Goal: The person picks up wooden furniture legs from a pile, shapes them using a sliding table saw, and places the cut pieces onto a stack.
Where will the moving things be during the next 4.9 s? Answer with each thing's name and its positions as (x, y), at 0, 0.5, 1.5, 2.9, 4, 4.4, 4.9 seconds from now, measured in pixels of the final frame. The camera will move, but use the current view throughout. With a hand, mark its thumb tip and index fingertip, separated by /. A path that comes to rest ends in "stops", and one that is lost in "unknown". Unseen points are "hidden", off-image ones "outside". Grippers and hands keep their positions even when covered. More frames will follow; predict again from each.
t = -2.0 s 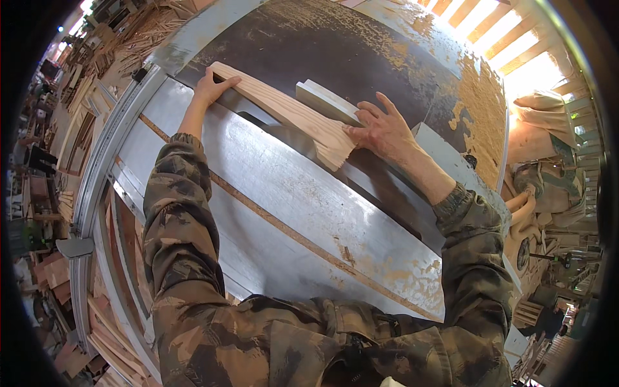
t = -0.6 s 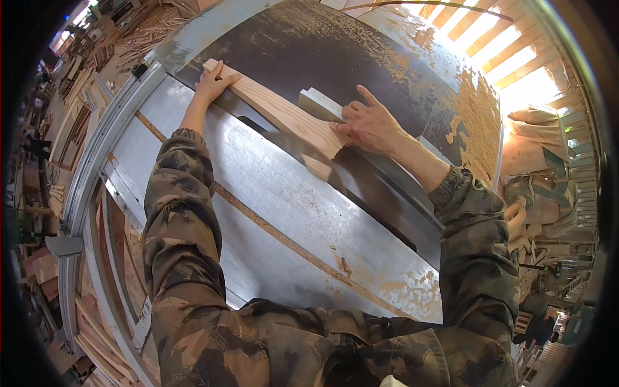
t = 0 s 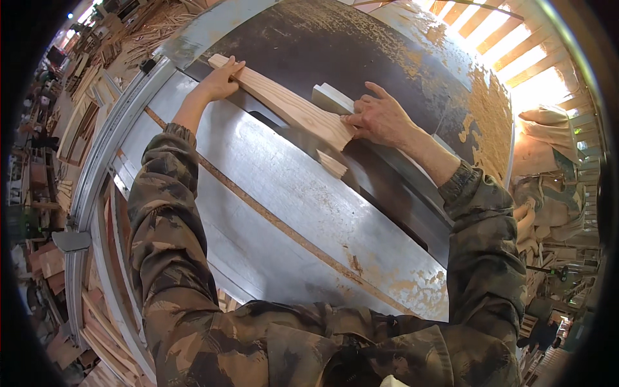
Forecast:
shaped wooden furniture leg: (284, 103) (282, 100) (277, 94) (229, 61) (293, 312) (379, 333) (388, 341)
metal sliding saw table with outrigger frame: (300, 234) (300, 234) (300, 234) (300, 234) (300, 234) (326, 196) (333, 198)
left hand: (239, 81)/(244, 60) (227, 80)/(244, 64) (221, 79)/(242, 62) (191, 47)/(197, 38) (304, 354)/(294, 340) (179, 293)/(156, 279) (182, 295)/(161, 285)
right hand: (356, 134)/(346, 121) (353, 133)/(351, 120) (342, 116)/(347, 107) (538, 266)/(536, 268) (360, 370)/(366, 357) (390, 386)/(401, 375) outside/(403, 381)

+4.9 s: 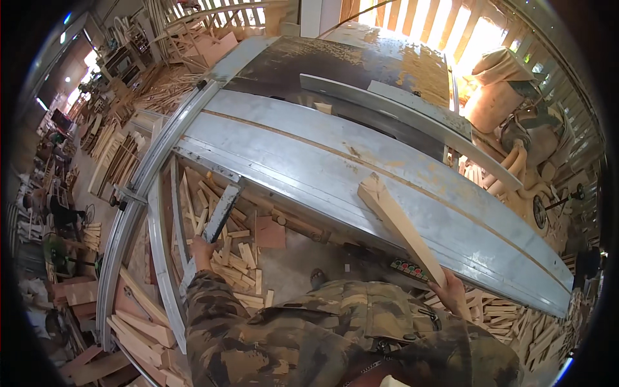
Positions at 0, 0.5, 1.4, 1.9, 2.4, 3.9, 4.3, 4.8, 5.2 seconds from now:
shaped wooden furniture leg: (404, 230) (414, 236) (394, 202) (385, 207) (385, 207) (401, 166) (385, 129) (379, 137) (367, 138)
small wooden offcut: (323, 107) (323, 107) (323, 107) (323, 107) (362, 119) hidden hidden hidden hidden
metal sliding saw table with outrigger frame: (331, 155) (344, 164) (341, 164) (332, 173) (324, 176) (348, 177) (347, 159) stops
left hand: (219, 245)/(200, 239) (233, 253)/(213, 246) (244, 266)/(223, 260) (243, 270)/(224, 265) (239, 273)/(221, 265) (246, 234)/(226, 228) (393, 178)/(381, 161) (399, 137)/(372, 123) (391, 136)/(365, 119)
right hand: (431, 285)/(440, 271) (434, 291)/(443, 282) (429, 250)/(436, 245) (382, 138)/(383, 134) (373, 123)/(375, 119) (441, 205)/(445, 190) (432, 152)/(433, 139) (432, 159)/(437, 147) (422, 153)/(424, 138)

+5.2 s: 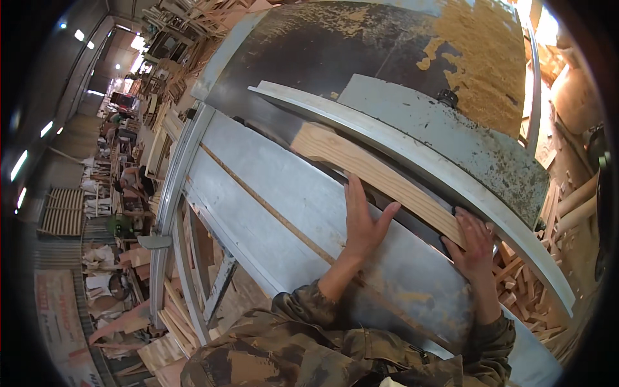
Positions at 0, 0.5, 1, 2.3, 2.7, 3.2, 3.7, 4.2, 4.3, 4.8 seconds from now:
shaped wooden furniture leg: (381, 177) (376, 177) (383, 164) (371, 149) (368, 145) (358, 137) (349, 131) (342, 128) stops
left hand: (397, 206)/(354, 174) (394, 204)/(350, 171) (399, 200)/(352, 169) (413, 211)/(369, 175) (410, 205)/(364, 169) (400, 192)/(354, 159) (394, 180)/(343, 152) (388, 170)/(335, 148) (388, 168)/(334, 147) (381, 163)/(337, 146)
right hand: (448, 239)/(459, 216) (444, 239)/(451, 213) (444, 234)/(449, 206) (432, 218)/(437, 188) (426, 212)/(431, 182) (414, 201)/(420, 171) (404, 191)/(407, 162) (396, 186)/(399, 156) (395, 185)/(398, 155) (391, 180)/(393, 150)

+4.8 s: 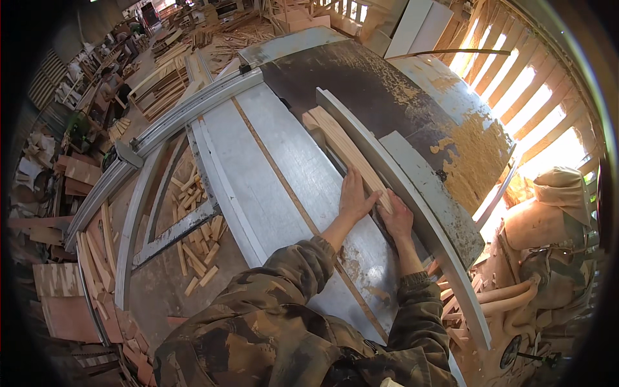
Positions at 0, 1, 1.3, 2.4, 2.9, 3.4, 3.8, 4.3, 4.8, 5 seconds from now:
shaped wooden furniture leg: (352, 155) (374, 186) (419, 264) (384, 320) (392, 319) (287, 276) (81, 281) (60, 297) (79, 300) (87, 284)
metal sliding saw table with outrigger frame: (305, 223) (305, 223) (305, 223) (323, 242) (318, 245) (245, 257) stops
left hand: (379, 193)/(353, 167) (405, 234)/(380, 206) (327, 302)/(336, 299) (207, 243)/(189, 232) (215, 256)/(196, 246) (183, 301)/(189, 281) (100, 304)/(98, 290) (72, 331)/(61, 322) (76, 304)/(70, 292) (73, 314)/(60, 304)
right hand: (379, 208)/(389, 189) (405, 245)/(416, 227) (427, 326)/(443, 313) (358, 367)/(376, 365) (359, 369)/(373, 372) (304, 341)/(321, 338) (125, 333)/(115, 314) (163, 331)/(164, 318) (99, 322)/(92, 296) (93, 303)/(95, 278)

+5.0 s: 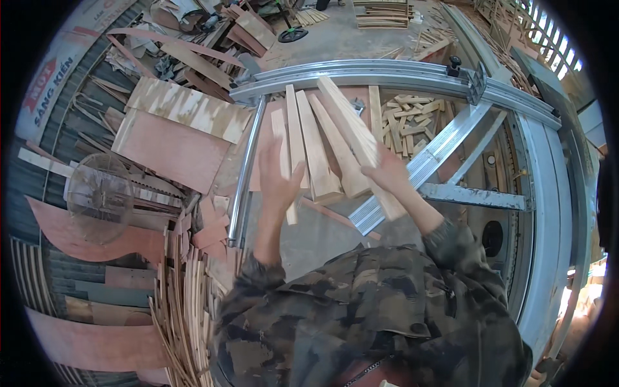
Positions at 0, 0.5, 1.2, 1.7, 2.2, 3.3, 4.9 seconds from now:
shaped wooden furniture leg: (359, 141) (336, 143) hidden hidden hidden hidden hidden
shaped wooden furniture leg: hidden hidden (384, 386) (384, 386) outside (542, 184) (541, 183)
left hand: (306, 164)/(288, 137) (360, 206)/(353, 176) (420, 247)/(428, 238) (405, 226)/(407, 212) (415, 251)/(416, 242) (532, 193)/(530, 202) (544, 202)/(537, 200)
right hand: (360, 169)/(375, 142) (457, 201)/(453, 194) (300, 328)/(294, 327) (387, 345)/(382, 340) outside (534, 213)/(527, 210) (563, 232)/(555, 223)

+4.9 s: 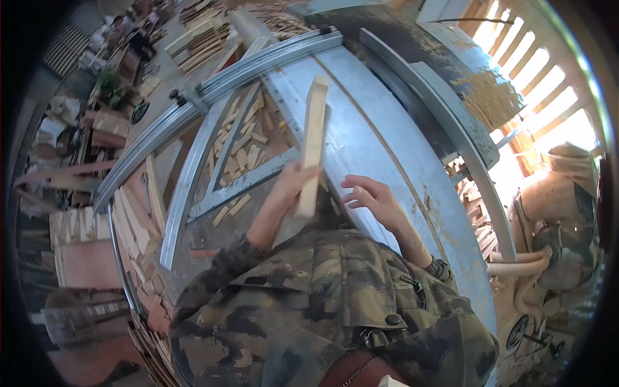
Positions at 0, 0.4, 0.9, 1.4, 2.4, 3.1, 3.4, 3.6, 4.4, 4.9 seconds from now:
shaped wooden furniture leg: (312, 145) (385, 178) (405, 161) (414, 157) (423, 181) (430, 139) (424, 111) (426, 115) (426, 119) (420, 119)
metal sliding saw table with outrigger frame: (397, 174) (397, 174) (397, 174) (397, 174) (397, 174) (379, 135) (383, 132) (382, 134) (388, 155) (378, 156)
left hand: (317, 168)/(317, 168) (338, 178)/(350, 158) (311, 176)/(307, 160) (295, 203)/(293, 190) (306, 199)/(305, 188) (306, 124)/(279, 123) (308, 120)/(278, 120) (304, 119)/(274, 119) (297, 108)/(269, 110) (291, 106)/(265, 107)
right hand: (359, 185)/(349, 178) (421, 213)/(443, 184) (429, 205)/(443, 186) (476, 185)/(478, 178) (450, 223)/(442, 209) (443, 198)/(453, 182) (444, 159)/(450, 144) (447, 171)/(457, 155) (441, 170)/(455, 156) (437, 167)/(457, 157)

